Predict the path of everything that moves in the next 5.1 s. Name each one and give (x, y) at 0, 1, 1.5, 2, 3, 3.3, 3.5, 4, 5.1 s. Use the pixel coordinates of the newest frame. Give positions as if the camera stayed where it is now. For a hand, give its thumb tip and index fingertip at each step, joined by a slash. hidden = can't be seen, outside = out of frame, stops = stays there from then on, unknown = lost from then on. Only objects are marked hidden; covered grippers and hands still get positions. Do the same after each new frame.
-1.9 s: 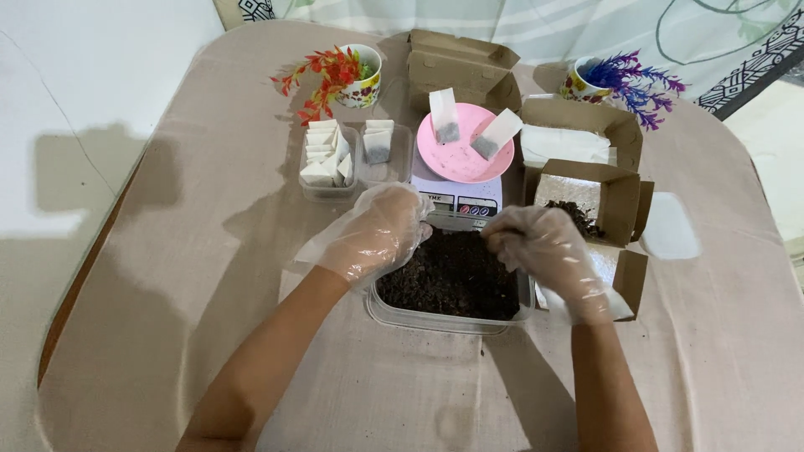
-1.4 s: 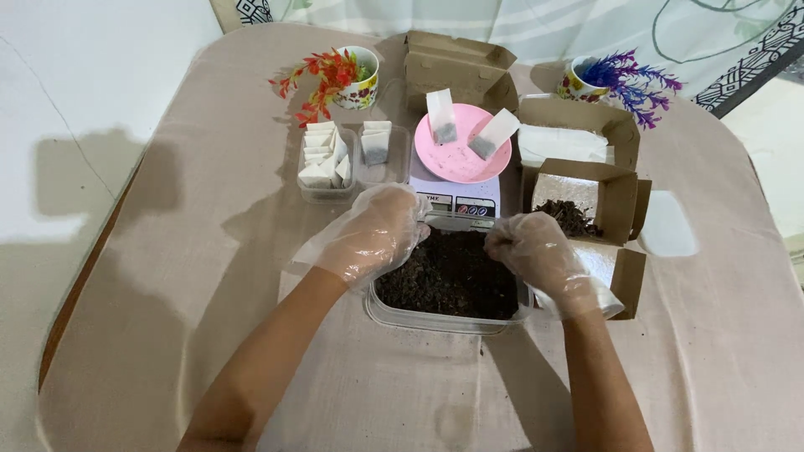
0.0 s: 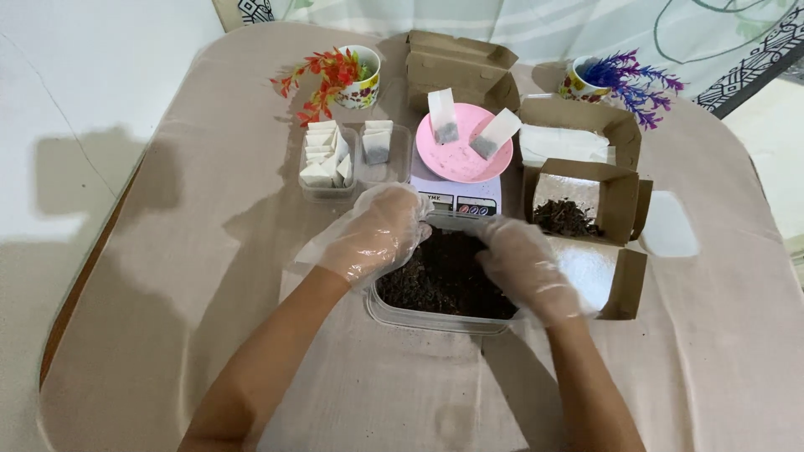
left hand: (423, 227)/(420, 217) (435, 226)/(419, 222) (421, 233)/(409, 233) (428, 223)/(413, 229) stops
right hand: (485, 248)/(475, 238) (488, 253)/(475, 248) (543, 215)/(536, 210) (491, 266)/(488, 248) (486, 245)/(476, 250) (481, 244)/(462, 239) (497, 254)/(471, 238) (468, 256)/(458, 249) (481, 258)/(478, 254)

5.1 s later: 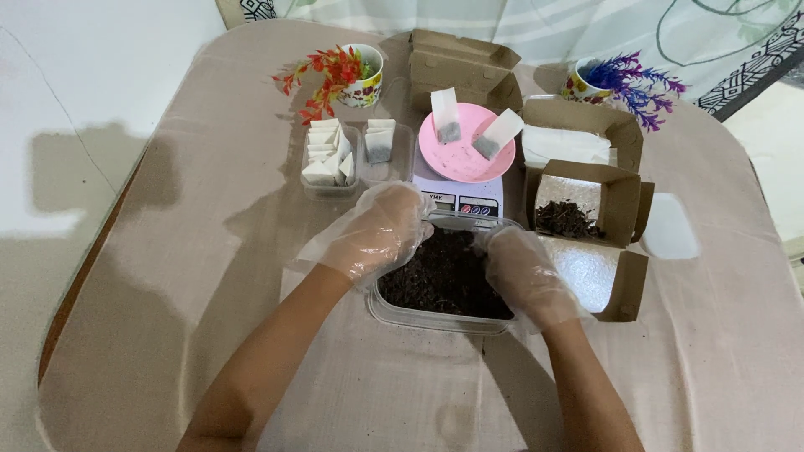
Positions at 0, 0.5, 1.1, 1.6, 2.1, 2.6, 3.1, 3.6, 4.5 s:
right hand: (482, 257)/(479, 252) (490, 265)/(474, 256) (458, 265)/(442, 255) (469, 268)/(461, 251) (501, 249)/(482, 243) (492, 263)/(482, 255) (487, 268)/(494, 258) (502, 259)/(484, 245) (505, 261)/(490, 252)

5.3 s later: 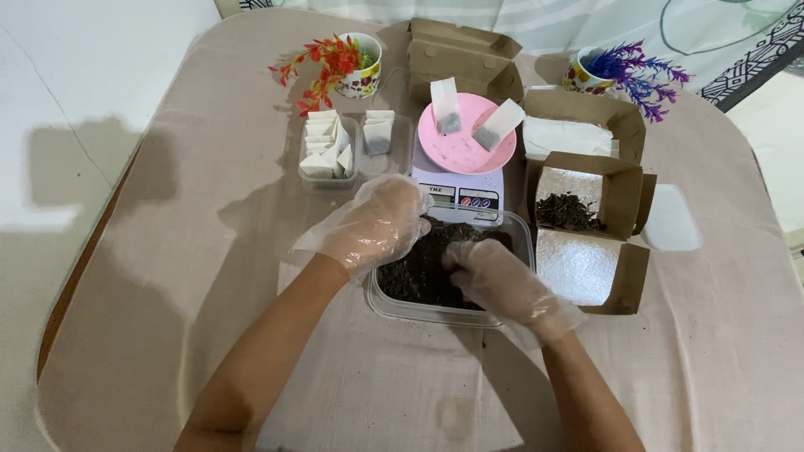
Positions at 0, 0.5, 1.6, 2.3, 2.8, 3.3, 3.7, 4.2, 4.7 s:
left hand: (434, 224)/(415, 218) (418, 215)/(409, 219) (428, 219)/(409, 222) (430, 223)/(407, 226) (432, 220)/(408, 223) (438, 221)/(415, 219) (439, 222)/(412, 220) (437, 216)/(411, 219) (434, 215)/(411, 220)
right hand: (454, 278)/(440, 262) (459, 294)/(452, 262) (458, 272)/(454, 248) (477, 237)/(465, 227) (477, 263)/(482, 247) (493, 249)/(490, 240) (493, 270)/(494, 256) (488, 251)/(475, 239) (493, 246)/(476, 240)

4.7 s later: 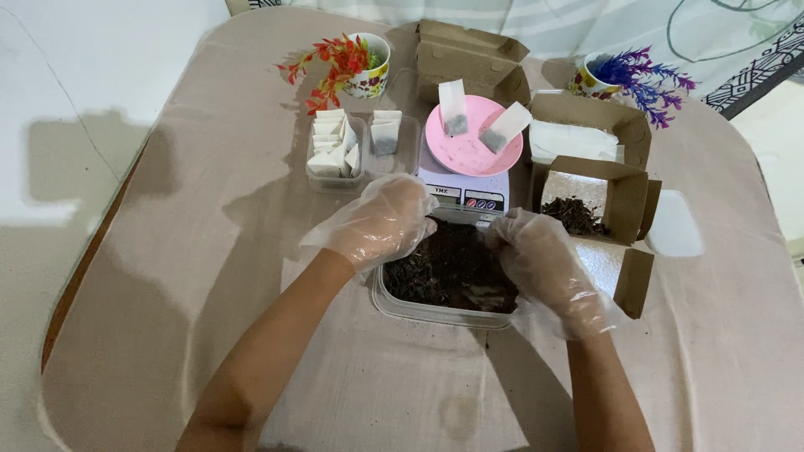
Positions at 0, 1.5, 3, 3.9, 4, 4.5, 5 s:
empty white tea bag: hidden hidden hidden hidden (553, 129) (644, 92) (498, 219)
left hand: (441, 216)/(417, 220) (444, 222)/(416, 216) (467, 292)/(460, 304) (470, 239)/(469, 215) (469, 229)/(464, 207) (489, 193)/(495, 175) (513, 171)/(531, 153)
right hand: (498, 248)/(482, 241) (501, 241)/(475, 216) (464, 240)/(457, 226) (560, 145)/(568, 137) (569, 126)/(571, 124) (624, 54)/(629, 62) (473, 211)/(463, 204)

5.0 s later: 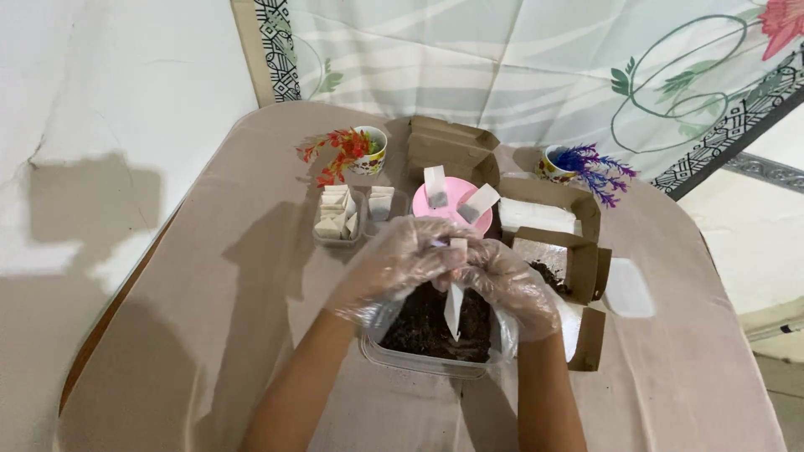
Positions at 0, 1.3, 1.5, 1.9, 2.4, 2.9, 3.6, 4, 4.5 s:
empty white tea bag: (456, 286) (453, 254) (428, 242) (425, 245) (442, 252) (458, 262) (461, 258) (464, 264) (456, 279)
left hand: (462, 254)/(475, 241) (463, 251)/(447, 245) (432, 222)/(423, 232) (415, 216)/(404, 231) (428, 224)/(430, 223) (446, 228)/(453, 233) (459, 247)/(441, 232) (465, 249)/(467, 244) (464, 246)/(464, 252)
right hand: (440, 279)/(433, 273) (437, 258)/(448, 255) (437, 288)/(439, 288) (451, 267)/(459, 229) (448, 269)/(453, 234) (464, 261)/(457, 254) (457, 251)/(468, 256) (458, 261)/(481, 252) (458, 266)/(470, 260)

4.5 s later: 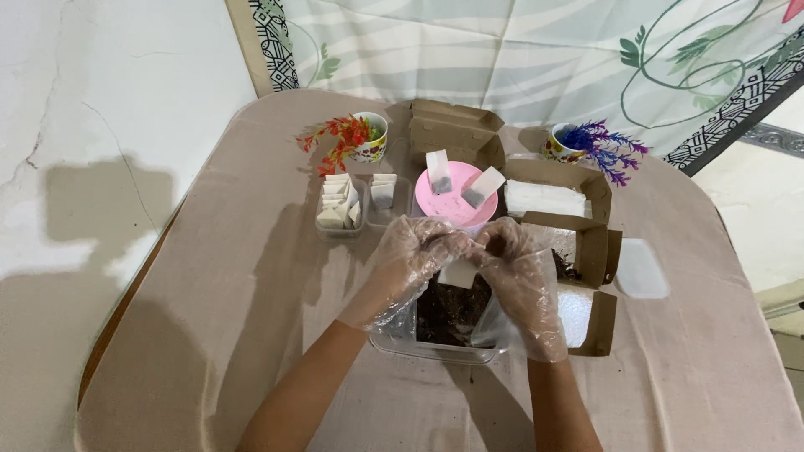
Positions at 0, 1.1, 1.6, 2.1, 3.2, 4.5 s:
empty white tea bag: (460, 265) (453, 268) (452, 264) (459, 251) (473, 238) (474, 231)
left hand: (467, 231)/(467, 237) (454, 247)/(445, 252) (461, 244)/(454, 253) (458, 251)/(448, 254) (477, 240)/(472, 235) (475, 245)/(474, 232)
right hand: (462, 251)/(474, 245) (465, 258)/(471, 229) (462, 259)/(464, 251) (473, 246)/(470, 242) (468, 250)/(471, 241) (463, 249)/(475, 235)

